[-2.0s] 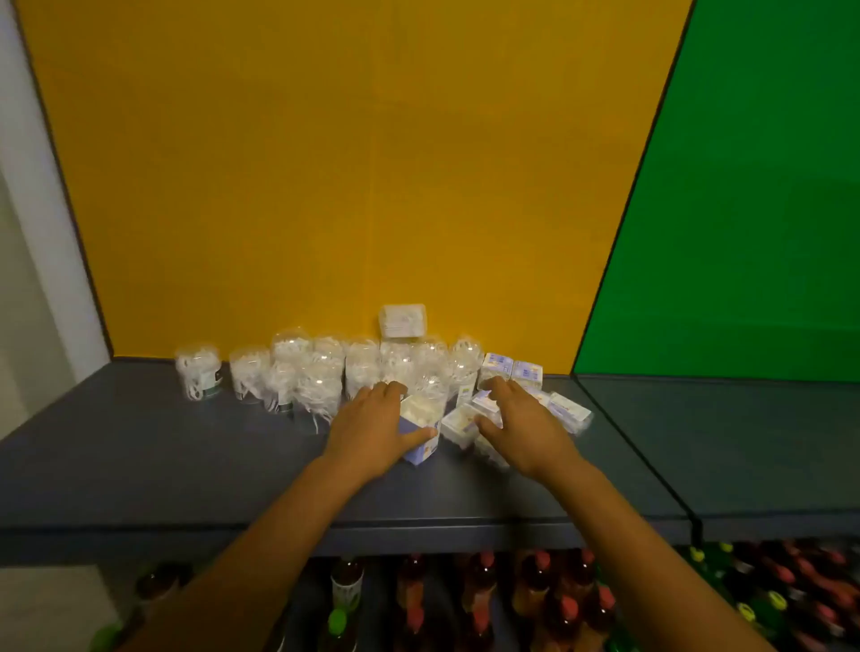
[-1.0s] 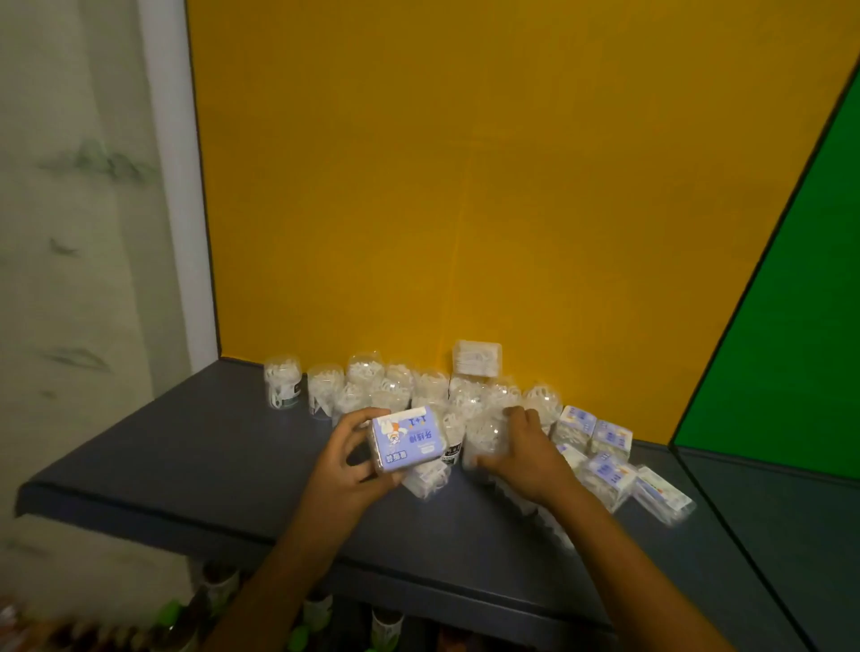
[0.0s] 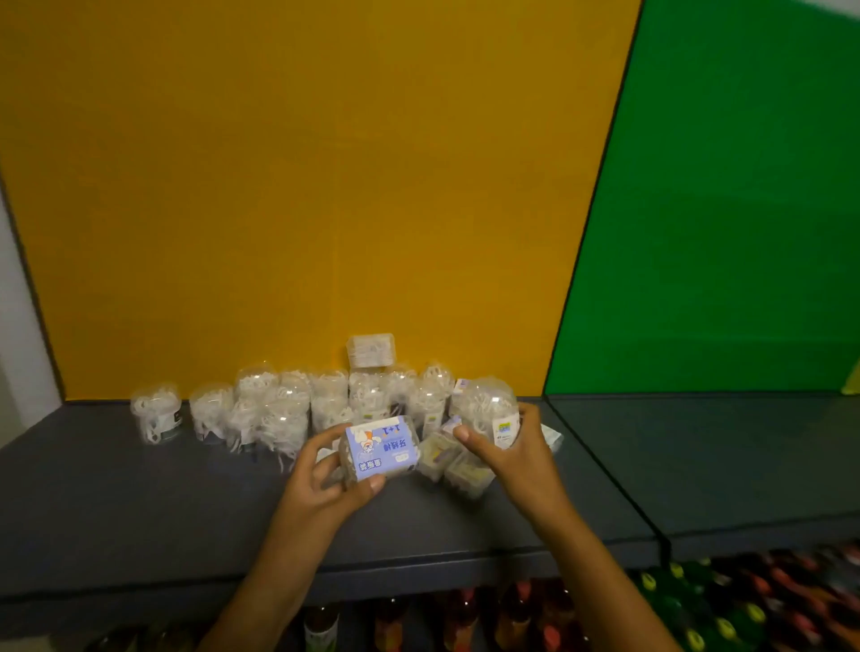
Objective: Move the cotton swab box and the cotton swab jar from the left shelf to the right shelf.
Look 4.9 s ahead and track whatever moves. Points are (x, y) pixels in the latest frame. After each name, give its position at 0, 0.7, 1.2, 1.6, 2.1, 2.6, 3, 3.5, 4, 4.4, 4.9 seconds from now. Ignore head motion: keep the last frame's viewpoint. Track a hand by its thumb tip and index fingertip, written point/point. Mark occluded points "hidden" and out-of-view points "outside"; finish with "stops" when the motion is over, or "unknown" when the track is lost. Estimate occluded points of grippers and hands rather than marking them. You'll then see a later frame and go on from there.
blue-label cotton swab box: (380, 448) (670, 451) (678, 425) (623, 376) (602, 367) (666, 372) (746, 393) (706, 394) (695, 392) stops
clear round cotton swab jar: (490, 414) (737, 443) (723, 422) (635, 386) (590, 390) stops
left hand: (379, 486)/(357, 433) (665, 491)/(623, 427) (672, 429)/(619, 402) (604, 367)/(593, 354) (590, 357)/(574, 357) (648, 361)/(640, 359) (723, 384)/(718, 379) (694, 381)/(682, 385) (681, 377)/(671, 384) (690, 379)/(668, 364) (748, 425)/(707, 395)
right hand: (460, 431)/(496, 404) (728, 465)/(747, 431) (716, 440)/(733, 411) (628, 399)/(645, 377) (582, 402)/(600, 382) (655, 396)/(654, 376) (755, 400)/(748, 370) (743, 390)/(735, 371) (724, 382)/(719, 367) (738, 384)/(729, 361) (780, 409)/(759, 378)

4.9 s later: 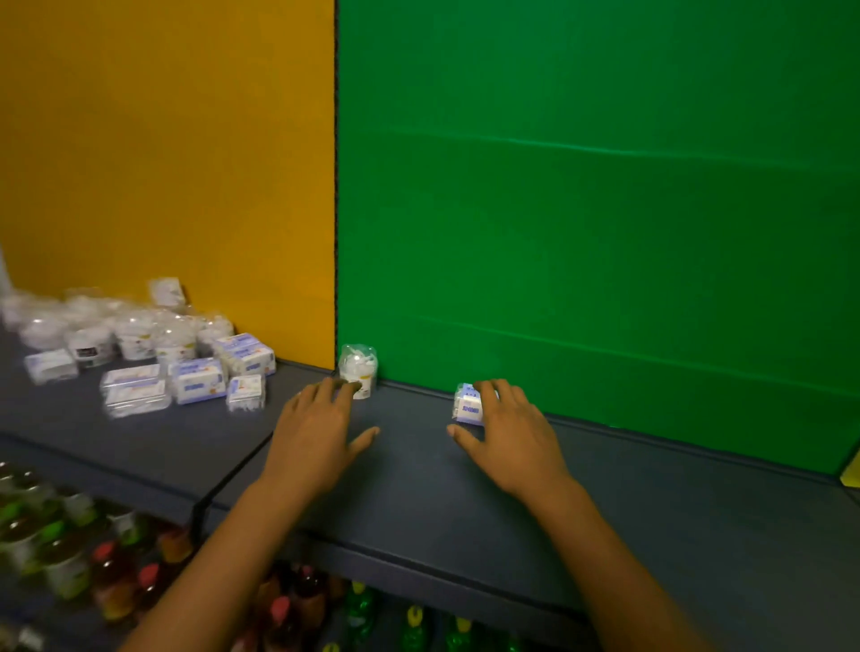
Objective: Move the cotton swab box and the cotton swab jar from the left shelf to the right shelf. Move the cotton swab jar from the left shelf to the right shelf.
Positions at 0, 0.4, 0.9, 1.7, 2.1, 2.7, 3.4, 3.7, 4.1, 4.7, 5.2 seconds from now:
clear round cotton swab jar: (43, 329) (43, 329) (43, 329) (43, 329) (43, 329) (34, 319) outside outside outside (27, 295) (65, 349)
clear round cotton swab jar: (136, 335) (136, 335) (136, 335) (136, 335) (136, 335) (136, 335) (141, 331) (155, 333) (155, 330) (175, 326) (241, 391)
left hand: (379, 423)/(355, 377) (235, 442)/(204, 390) outside outside outside (41, 322)/(35, 300) (4, 288)/(3, 270) outside outside (21, 283)/(27, 256) (39, 341)/(68, 303)
right hand: (448, 420)/(475, 381) (324, 432)/(357, 379) (76, 415)/(128, 358) outside/(37, 318) (41, 317)/(78, 289) (77, 308)/(112, 290) (100, 307)/(122, 289) (107, 327)/(128, 298) (109, 327)/(130, 294) (116, 308)/(152, 283) (169, 376)/(213, 340)

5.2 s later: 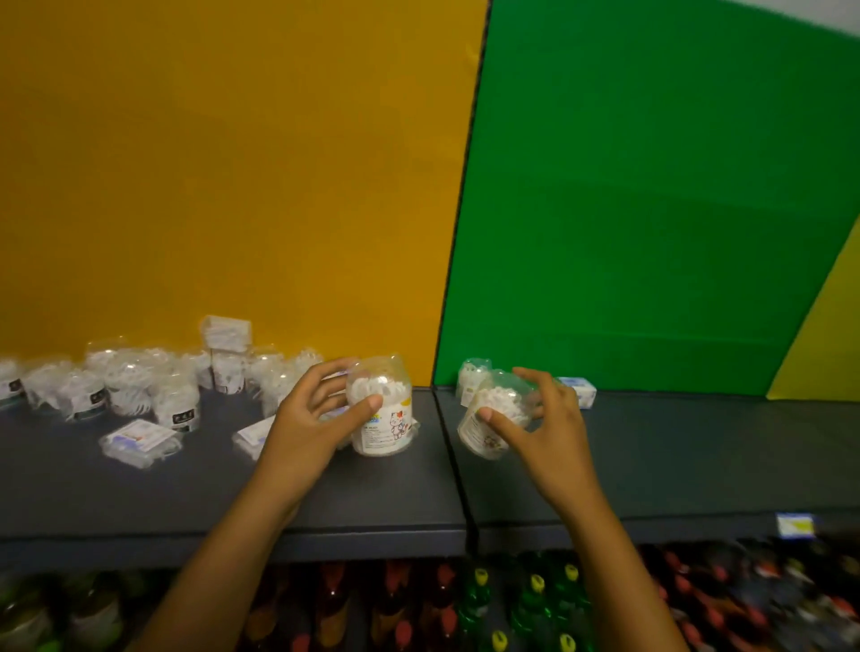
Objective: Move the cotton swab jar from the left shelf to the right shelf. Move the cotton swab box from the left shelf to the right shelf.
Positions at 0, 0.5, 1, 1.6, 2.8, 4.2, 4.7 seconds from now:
clear round cotton swab jar: (380, 406) (464, 409) (477, 389) (483, 399) (492, 403) stops
clear round cotton swab jar: (494, 414) (560, 412) (537, 384) (508, 382) (509, 380) stops
left hand: (376, 401)/(360, 357) (464, 405)/(448, 366) (477, 387)/(464, 360) (491, 394)/(471, 373) (495, 401)/(478, 373) (125, 463)/(77, 426) (108, 428)/(76, 409)
right hand: (484, 411)/(512, 371) (556, 407)/(578, 364) (532, 379)/(551, 345) (507, 378)/(524, 355) (526, 360)/(530, 344) (239, 394)/(252, 354) (185, 370)/(197, 337)

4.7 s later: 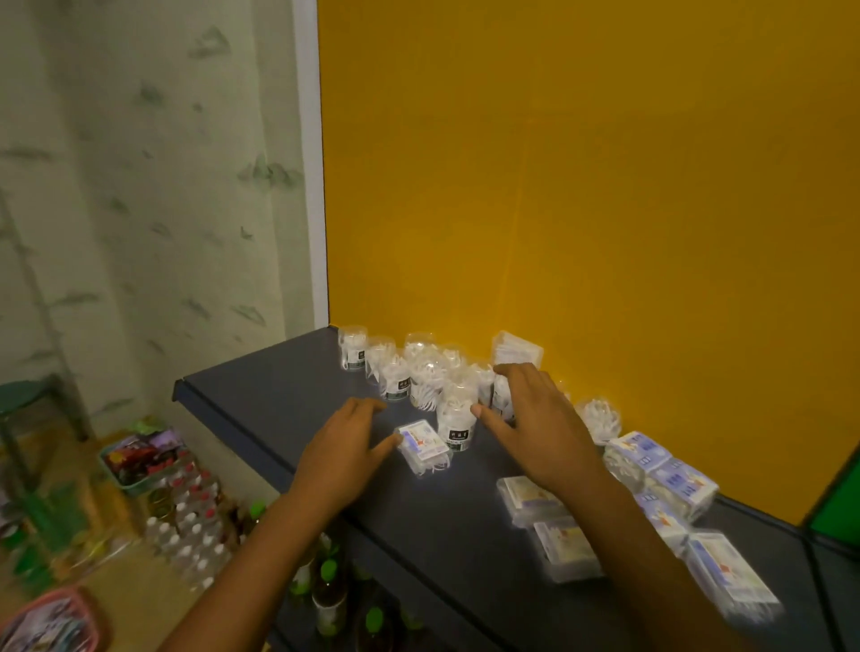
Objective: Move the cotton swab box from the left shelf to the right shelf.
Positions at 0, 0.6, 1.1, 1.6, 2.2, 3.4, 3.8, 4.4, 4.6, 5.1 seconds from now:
flat white-label cotton swab box: (423, 446) (426, 448) (447, 428) (490, 460) (468, 472) hidden hidden outside outside outside
flat white-label cotton swab box: (568, 548) (568, 548) (568, 548) (561, 545) (570, 546) hidden hidden hidden hidden outside
left hand: (400, 432)/(385, 402) (420, 442)/(401, 443) (438, 435)/(426, 405) (475, 471)/(473, 446) (452, 486)/(447, 451) unknown
right hand: (474, 400)/(493, 363) (464, 426)/(489, 391) (544, 432)/(566, 402) (552, 532)/(600, 524) (538, 560)/(607, 518) unknown

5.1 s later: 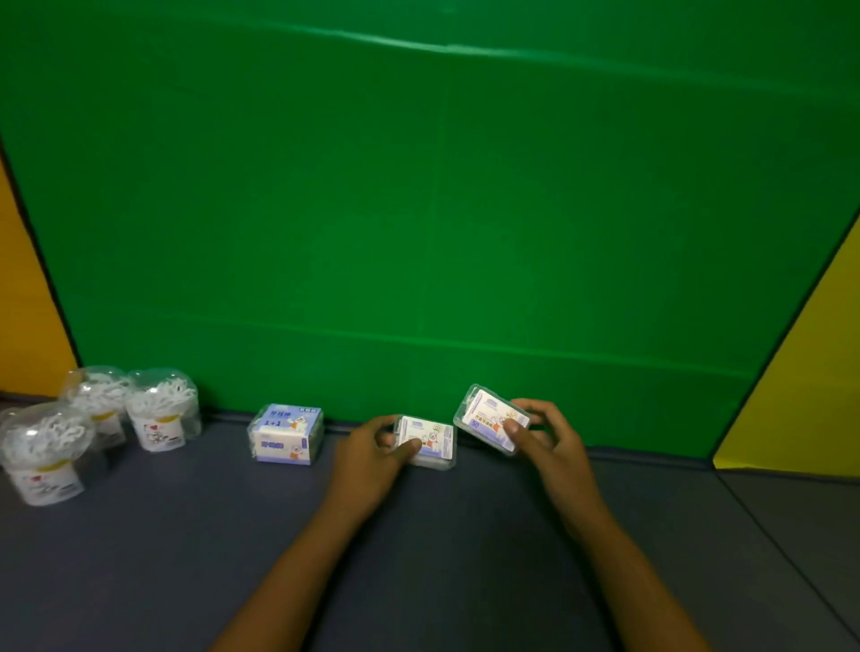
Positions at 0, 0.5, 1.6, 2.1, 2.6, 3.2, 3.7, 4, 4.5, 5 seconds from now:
flat white-label cotton swab box: (425, 441) (447, 449) (440, 453) stops
flat white-label cotton swab box: (492, 419) (508, 412) (503, 454) stops
left hand: (418, 439)/(400, 417) (440, 443)/(420, 440) (411, 451)/(396, 417) (331, 458)/(318, 412) outside outside outside outside outside outside
right hand: (507, 424)/(510, 408) (525, 414)/(533, 405) (519, 440)/(527, 430) (431, 446)/(447, 396) outside/(70, 495) outside outside outside outside outside

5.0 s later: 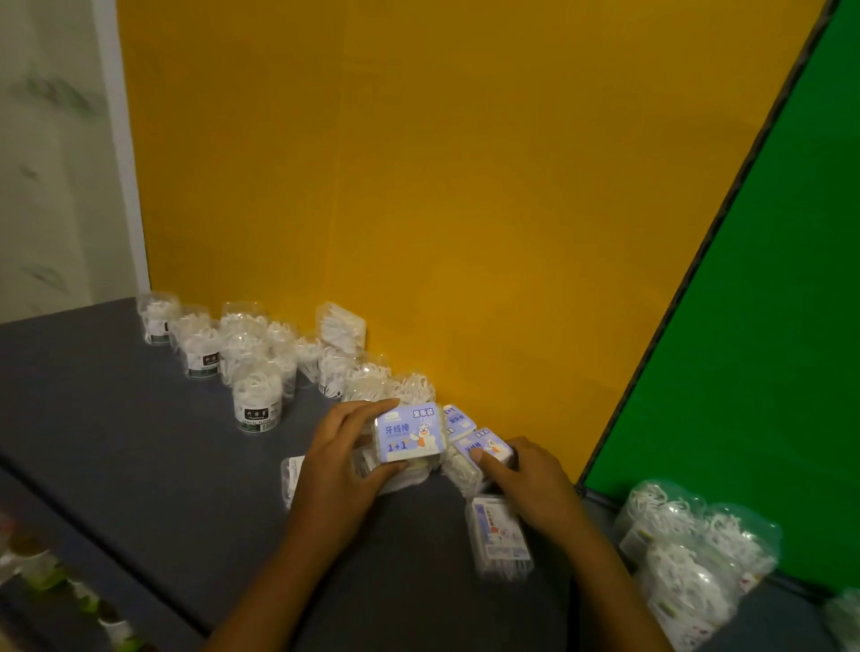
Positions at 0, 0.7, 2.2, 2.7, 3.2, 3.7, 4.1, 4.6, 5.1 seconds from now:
blue-label cotton swab box: (407, 433) (427, 423) outside outside outside outside stops
blue-label cotton swab box: (478, 458) (548, 430) outside outside outside outside outside outside hidden
left hand: (404, 458)/(394, 401) (425, 455)/(401, 388) outside outside outside outside outside outside outside
right hand: (475, 448)/(492, 457) (547, 440)/(581, 429) outside outside outside outside outside outside outside

